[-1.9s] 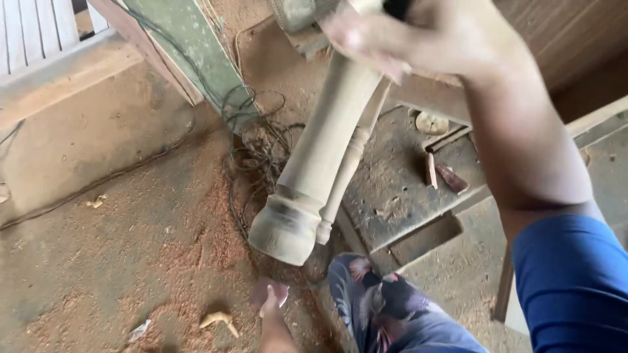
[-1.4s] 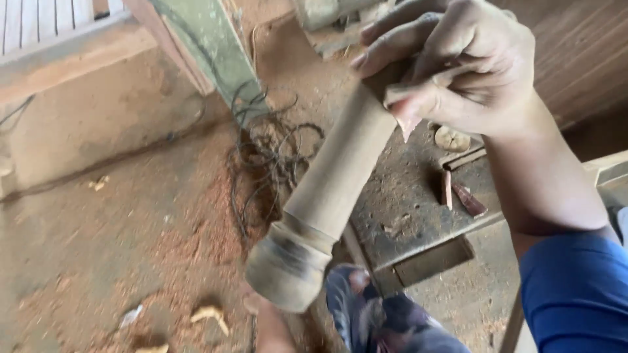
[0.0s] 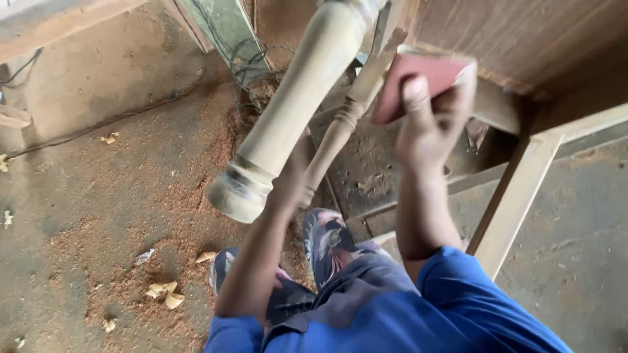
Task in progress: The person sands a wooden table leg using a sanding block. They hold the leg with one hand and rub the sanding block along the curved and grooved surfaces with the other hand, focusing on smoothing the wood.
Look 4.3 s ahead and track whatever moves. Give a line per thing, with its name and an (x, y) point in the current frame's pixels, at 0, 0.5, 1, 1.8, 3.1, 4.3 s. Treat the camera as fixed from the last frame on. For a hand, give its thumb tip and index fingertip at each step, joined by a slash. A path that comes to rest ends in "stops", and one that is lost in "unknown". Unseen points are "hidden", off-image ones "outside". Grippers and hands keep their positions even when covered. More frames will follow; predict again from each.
folded reddish sandpaper sheet: (424, 82) (396, 7) outside outside (401, 8) (410, 12)
left hand: (317, 141)/(315, 134) (350, 92)/(312, 52) (349, 88)/(314, 66) (352, 86)/(313, 57) (350, 91)/(316, 67) (283, 167)/(254, 144)
right hand: (407, 85)/(418, 74) outside outside outside (370, 3)/outside outside

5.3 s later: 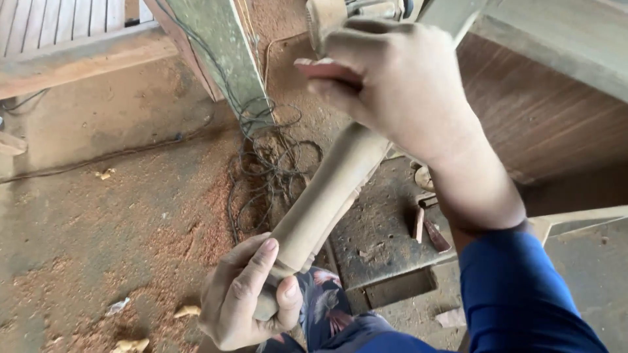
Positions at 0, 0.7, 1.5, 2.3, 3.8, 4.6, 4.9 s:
folded reddish sandpaper sheet: (329, 72) (430, 169) (411, 135) (420, 139) (391, 75) (459, 114) (341, 71)
left hand: (286, 281)/(270, 247) (282, 279)/(267, 251) (279, 277)/(267, 248) (273, 283)/(259, 255) (362, 180)/(339, 184) (362, 185)/(338, 184) (348, 183)/(341, 191)
right hand: (312, 88)/(360, 83) (399, 150)/(412, 149) (388, 115)/(411, 116) (396, 122)/(418, 120) (371, 78)/(382, 79) (434, 123)/(442, 120) (348, 63)/(363, 85)

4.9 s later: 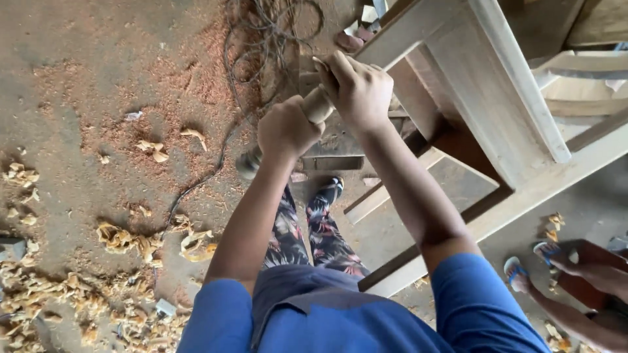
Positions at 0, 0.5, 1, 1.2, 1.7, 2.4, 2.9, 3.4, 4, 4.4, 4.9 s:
folded reddish sandpaper sheet: (323, 67) (346, 101) (342, 92) (324, 71) (351, 96) (330, 75) (345, 83) (395, 126) (373, 122) (359, 105) (359, 108)
left hand: (314, 121)/(309, 124) (320, 130)/(308, 118) (317, 127)/(307, 117) (314, 124)/(309, 116) (318, 126)/(311, 115) (315, 123)/(308, 116) (310, 127)/(306, 117) (348, 104)/(331, 90) (306, 88)/(309, 73) (307, 127)/(293, 114) (309, 121)/(298, 108)
right hand: (327, 65)/(334, 78) (341, 97)/(345, 99) (333, 87)/(340, 86) (330, 78)/(340, 83) (342, 95)/(349, 97) (322, 81)/(339, 83) (333, 80)/(351, 90) (383, 121)/(392, 127) (368, 121)/(376, 116) (348, 104)/(354, 101) (349, 100)/(361, 96)

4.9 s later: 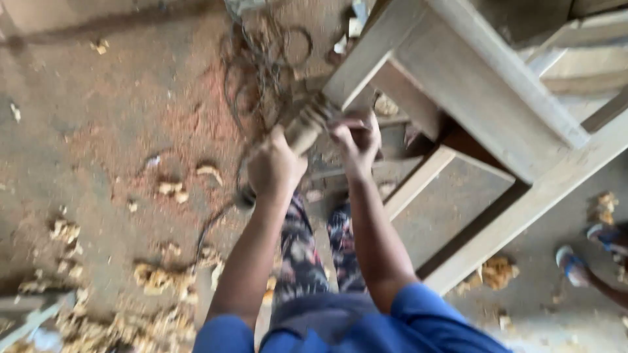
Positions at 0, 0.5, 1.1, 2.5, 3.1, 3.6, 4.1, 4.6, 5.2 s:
folded reddish sandpaper sheet: (347, 125) (346, 130) (342, 126) (316, 100) (299, 80) (299, 78) (299, 78) (293, 80) (284, 81)
right hand: (335, 119)/(348, 113) (331, 125)/(338, 123) (329, 124)/(339, 124) (305, 110)/(327, 108) (303, 91)/(314, 94) (299, 92)/(310, 89) (296, 92)/(306, 85) (290, 97)/(307, 71) (285, 88)/(289, 76)

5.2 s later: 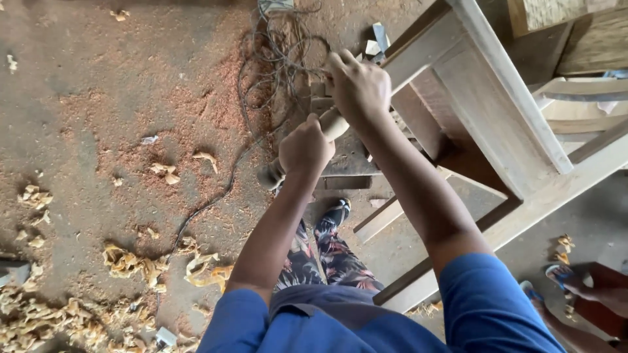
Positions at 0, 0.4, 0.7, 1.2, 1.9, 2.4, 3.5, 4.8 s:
folded reddish sandpaper sheet: (329, 75) (324, 75) (336, 85) (390, 114) (368, 106) (351, 77) (341, 67) (394, 136)
left hand: (329, 141)/(316, 131) (326, 139)/(314, 131) (330, 141)/(316, 132) (325, 140)/(315, 134) (323, 139)/(313, 134) (319, 134)/(317, 133) (325, 140)/(314, 132) (366, 142)/(355, 117)
right hand: (328, 81)/(334, 71) (334, 71)/(334, 77) (335, 77)/(338, 80) (369, 112)/(385, 114) (361, 103)/(369, 109) (344, 76)/(357, 82) (340, 75)/(345, 73) (407, 112)/(389, 121)

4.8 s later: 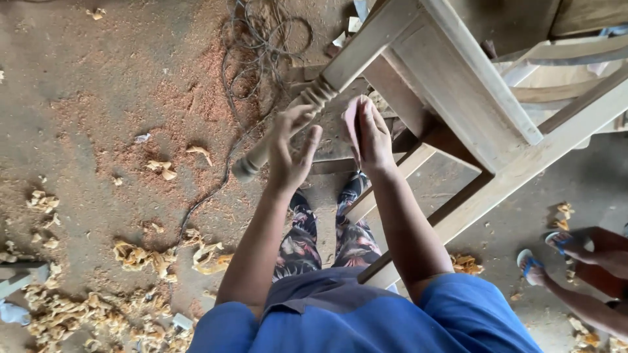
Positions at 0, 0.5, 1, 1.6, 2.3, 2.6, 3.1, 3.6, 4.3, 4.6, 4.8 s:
folded reddish sandpaper sheet: (353, 122) (324, 130) (316, 147) (337, 137) (340, 152) (359, 152) (347, 161) (352, 138) (311, 78) (297, 78) (337, 109)
left hand: (323, 131)/(313, 106) (339, 159)/(321, 111) (318, 170)/(298, 105) (326, 161)/(306, 138) (328, 160)/(331, 156) (342, 160)/(342, 159) (342, 163)/(331, 151) (336, 144)/(317, 120) (294, 119)/(291, 118) (292, 117)/(291, 121) (297, 125)/(292, 119)
right hand: (363, 97)/(347, 107) (339, 122)/(339, 112) (311, 174)/(337, 113) (327, 161)/(352, 123) (350, 173)/(372, 132) (346, 155)/(347, 137) (329, 170)/(334, 161) (339, 140)/(346, 142) (313, 86)/(328, 94) (308, 90)/(314, 87) (335, 114)/(351, 122)

